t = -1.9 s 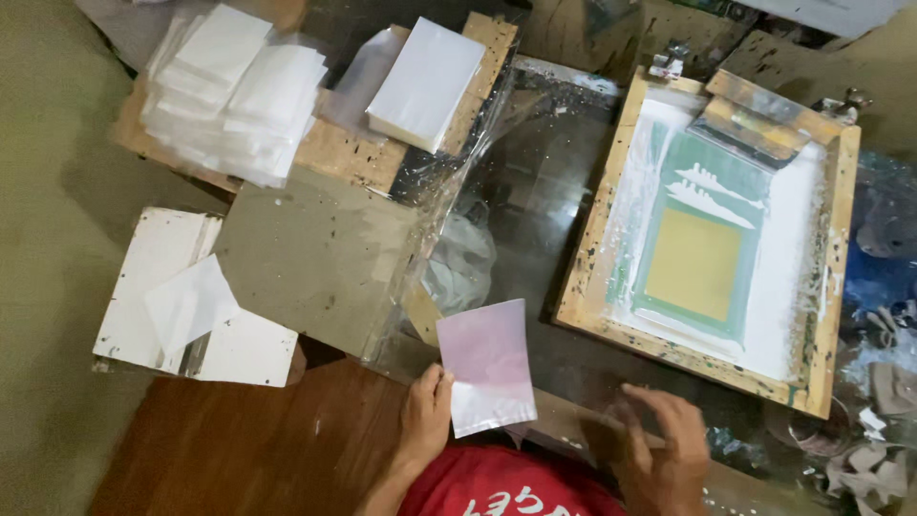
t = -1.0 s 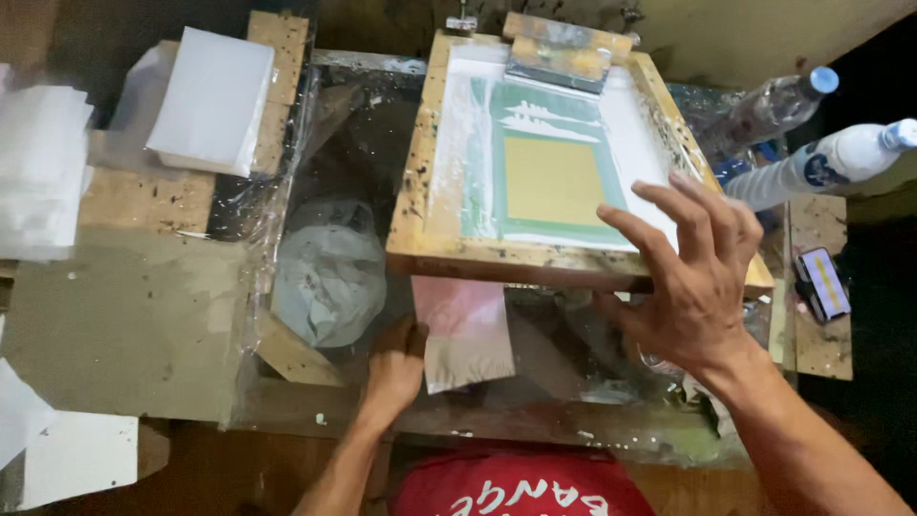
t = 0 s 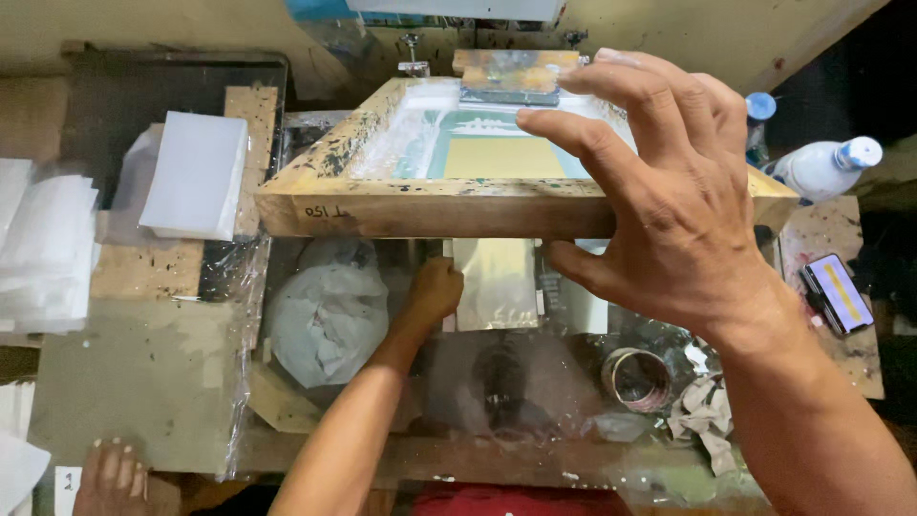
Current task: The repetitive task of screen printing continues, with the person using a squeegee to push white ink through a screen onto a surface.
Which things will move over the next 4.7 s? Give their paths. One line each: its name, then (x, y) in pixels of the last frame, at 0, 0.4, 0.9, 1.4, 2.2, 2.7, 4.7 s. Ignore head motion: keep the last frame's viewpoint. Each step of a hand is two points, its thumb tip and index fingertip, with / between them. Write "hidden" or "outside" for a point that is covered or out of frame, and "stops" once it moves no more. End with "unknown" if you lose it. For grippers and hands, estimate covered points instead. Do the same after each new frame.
wooden screen printing frame: (509, 149) (505, 147) (503, 147) (507, 149) (490, 192) (493, 161) (488, 153)
left hand: (453, 285)/(454, 294) (456, 282)/(455, 290) (472, 276)/(452, 292) (450, 315)/(438, 296) (406, 343)/(408, 312) (406, 247)/(373, 274) (418, 331)/(410, 308)
right hand: (561, 238)/(530, 127) (558, 232)/(529, 120) (559, 229)/(531, 120) (568, 224)/(535, 119) (563, 292)/(537, 195) (560, 256)/(537, 150) (544, 246)/(536, 147)

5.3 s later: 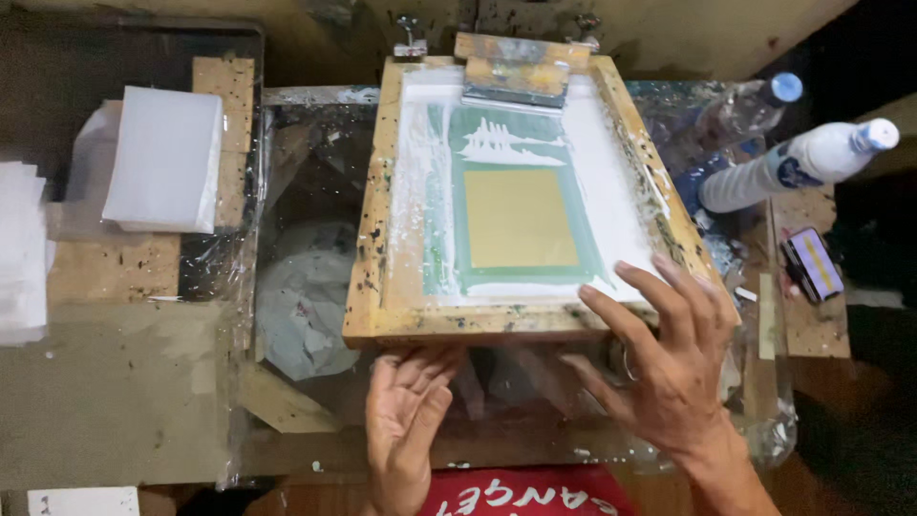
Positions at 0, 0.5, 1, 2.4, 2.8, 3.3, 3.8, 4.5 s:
wooden screen printing frame: (519, 201) (535, 202) (512, 223) (507, 231) (503, 220) (498, 218) (499, 216) (497, 209)
wooden squeegee: (516, 79) (516, 79) (516, 79) (481, 128) (498, 323) (495, 304) (486, 230) (490, 271)
left hand: (442, 397)/(422, 364) (426, 387)/(417, 344) (436, 400)/(426, 392) (456, 385)/(445, 382) (454, 383)/(444, 381) (456, 383)/(446, 377) (458, 382)/(443, 374) (457, 379)/(450, 381)
right hand: (579, 360)/(598, 303) (583, 409)/(590, 374) (679, 371)/(692, 338) (505, 148)/(497, 131) (521, 327)/(507, 305) (515, 310)/(506, 287) (508, 247)/(492, 208) (518, 294)/(492, 257)

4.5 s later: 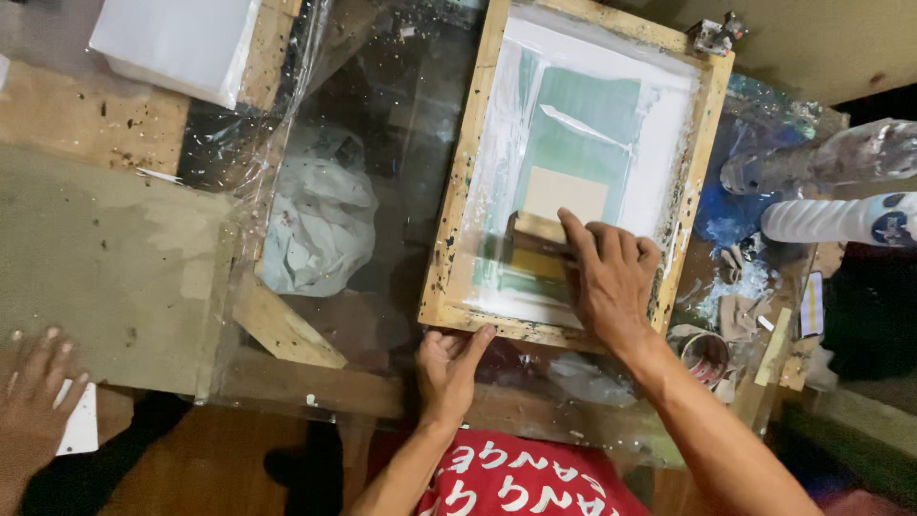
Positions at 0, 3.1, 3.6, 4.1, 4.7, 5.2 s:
wooden screen printing frame: (580, 169) (802, 90) (757, 113) (646, 154) (572, 190) (583, 190)
wooden squeegee: (563, 238) outside outside (759, 214) (677, 116) (620, 36)
white-printed plastic bag: hidden (550, 254) (488, 249) (207, 280) (207, 280) hidden
left hand: (489, 339)/(476, 338) (493, 151)/(491, 152) (405, 206)/(406, 206) outside (115, 262)/(117, 258) (497, 365)/(460, 365)
right hand: (579, 267)/(569, 222) outside outside (723, 294)/(737, 288) (658, 148)/(659, 114) (623, 79)/(610, 45)

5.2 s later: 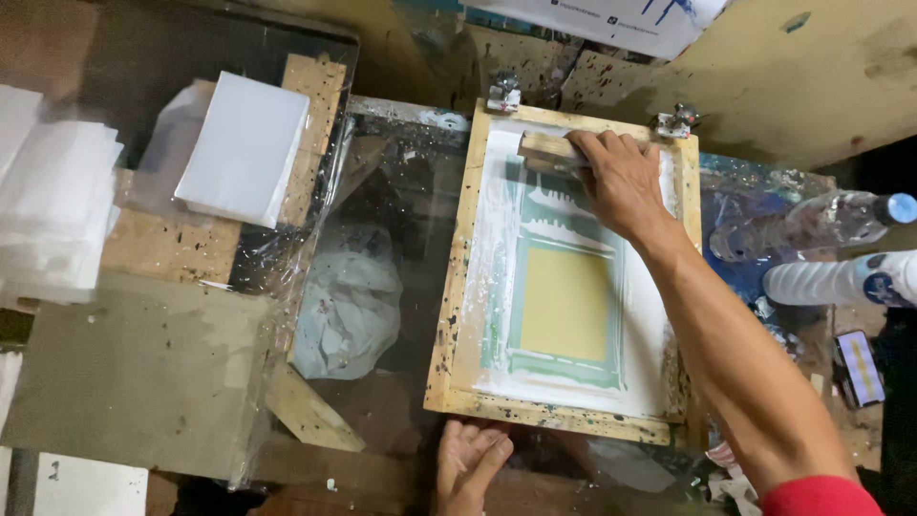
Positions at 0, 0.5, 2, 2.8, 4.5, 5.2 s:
wooden screen printing frame: (573, 272) (570, 267) (568, 258) (571, 255) (662, 179) (669, 190)
wooden squeegee: (567, 153) (559, 375) (549, 348) (557, 331) (886, 120) (881, 142)
left hand: (505, 447)/(471, 448) (502, 441)/(477, 440) (497, 421)/(487, 427) (503, 419)/(492, 427) (510, 249)/(519, 260) (522, 254)/(514, 268)
right hand: (589, 178)/(572, 154) (580, 396)/(565, 352) (573, 366)/(548, 334) (576, 366)/(560, 317) (868, 134)/(915, 120) (870, 156)/(914, 143)

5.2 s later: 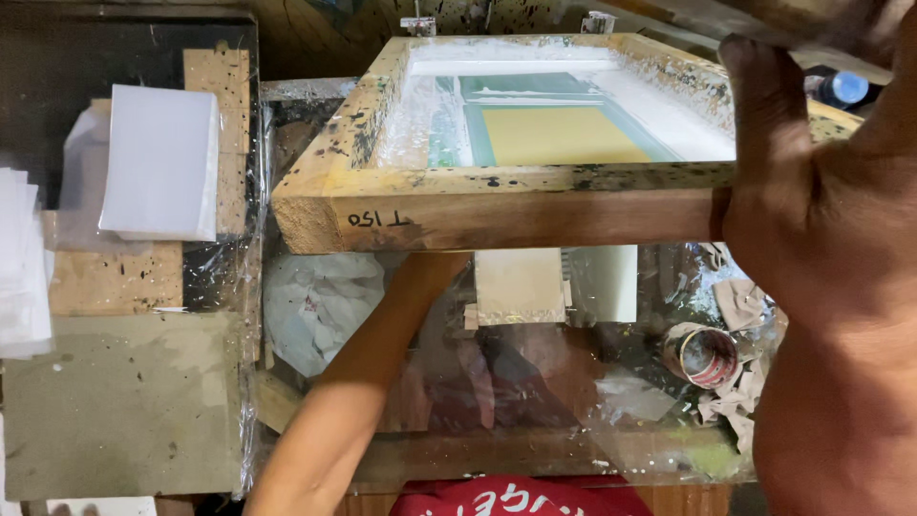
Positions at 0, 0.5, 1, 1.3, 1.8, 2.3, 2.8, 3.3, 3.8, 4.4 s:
wooden screen printing frame: (562, 126) (556, 161) (522, 208) (518, 217) (536, 229) (529, 223) (523, 223) stops
wooden squeegee: (774, 22) (686, 72) (626, 275) (578, 306) (520, 86) (510, 175) (529, 350) (512, 190) (514, 316) (513, 235)
white-printed plastic bag: (519, 282) (506, 299) (256, 376) (245, 387) (245, 387) hidden hidden hidden hidden hidden
left hand: (478, 216)/(471, 232) (424, 271)/(417, 241) (215, 436)/(154, 443) (456, 440)/(420, 389) (491, 418)/(465, 400) (486, 421)/(467, 398) (486, 420)/(457, 419) (492, 419)/(465, 414) (473, 393)/(469, 388) (474, 391)/(471, 389)
right hand: (765, 41)/(809, 15) (742, 116)/(789, 47) (664, 330)/(699, 269) (627, 329)/(612, 303) (541, 107)/(528, 82) (535, 183)/(518, 167) (528, 388)/(533, 339) (539, 206)/(518, 178) (543, 327)/(514, 294) (538, 254)/(513, 218)

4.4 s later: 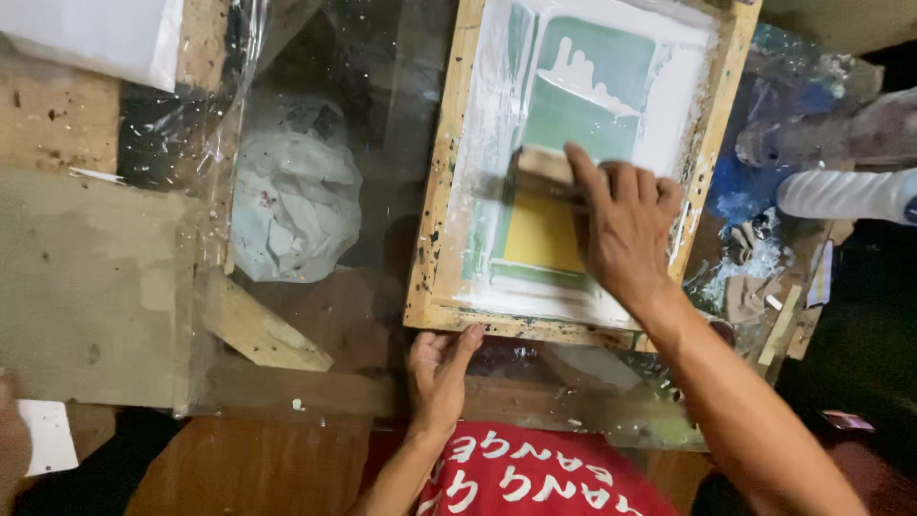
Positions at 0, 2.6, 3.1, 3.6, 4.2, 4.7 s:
wooden screen printing frame: (576, 158) (769, 20) outside (866, 102) (679, 171) (569, 172)
wooden squeegee: (567, 178) outside outside outside (715, 304) (613, 69)
white-printed plastic bag: hidden (537, 219) (530, 227) (432, 235) (186, 297) (186, 297)
left hand: (476, 341)/(469, 336) (506, 134)/(508, 148) (468, 142)/(470, 140) (327, 206)/(327, 202) (409, 369)/(368, 326) (490, 364)/(438, 345)
right hand: (586, 207)/(578, 158) outside outside outside (759, 339)/(764, 322) (627, 105)/(617, 64)

